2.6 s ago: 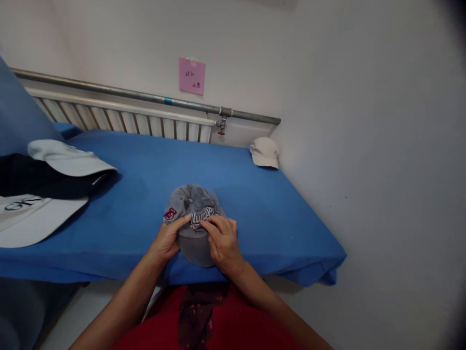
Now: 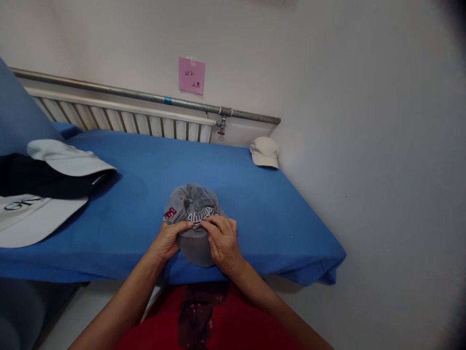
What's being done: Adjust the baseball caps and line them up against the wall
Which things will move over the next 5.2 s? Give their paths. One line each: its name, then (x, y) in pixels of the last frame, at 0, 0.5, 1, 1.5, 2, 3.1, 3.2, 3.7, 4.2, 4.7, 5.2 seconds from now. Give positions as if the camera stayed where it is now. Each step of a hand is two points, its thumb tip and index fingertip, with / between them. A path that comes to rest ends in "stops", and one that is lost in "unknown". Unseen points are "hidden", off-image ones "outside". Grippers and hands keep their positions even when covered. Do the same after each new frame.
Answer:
right hand: (212, 232)/(200, 222) (211, 233)/(200, 223) (211, 232)/(200, 223) (212, 232)/(200, 223) (212, 233)/(200, 223) (212, 233)/(200, 224) (212, 232)/(200, 223) (212, 233)/(200, 223) (211, 232)/(200, 224) (203, 235)/(198, 225) (202, 236)/(197, 225)

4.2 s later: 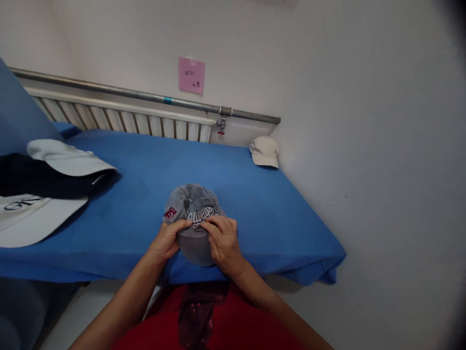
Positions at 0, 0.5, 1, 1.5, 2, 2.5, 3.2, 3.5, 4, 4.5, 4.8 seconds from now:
left hand: (195, 220)/(193, 212) (194, 220)/(193, 213) (193, 214)/(193, 210) (192, 212)/(192, 210) (195, 217)/(192, 210) (193, 216)/(192, 210) (192, 213)/(191, 208) (190, 210)/(190, 207) stops
right hand: (211, 232)/(200, 224) (203, 235)/(198, 225) stops

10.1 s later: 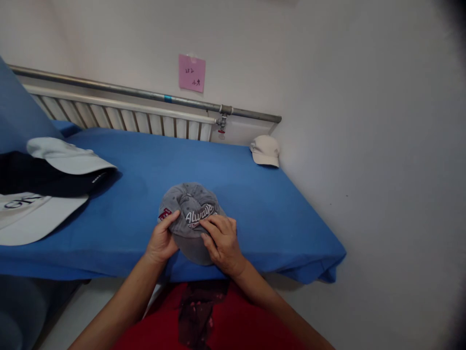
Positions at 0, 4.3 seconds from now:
gray baseball cap with Always lettering: (192, 219) (217, 179)
right hand: (204, 234)/(199, 222) (235, 162)/(232, 159)

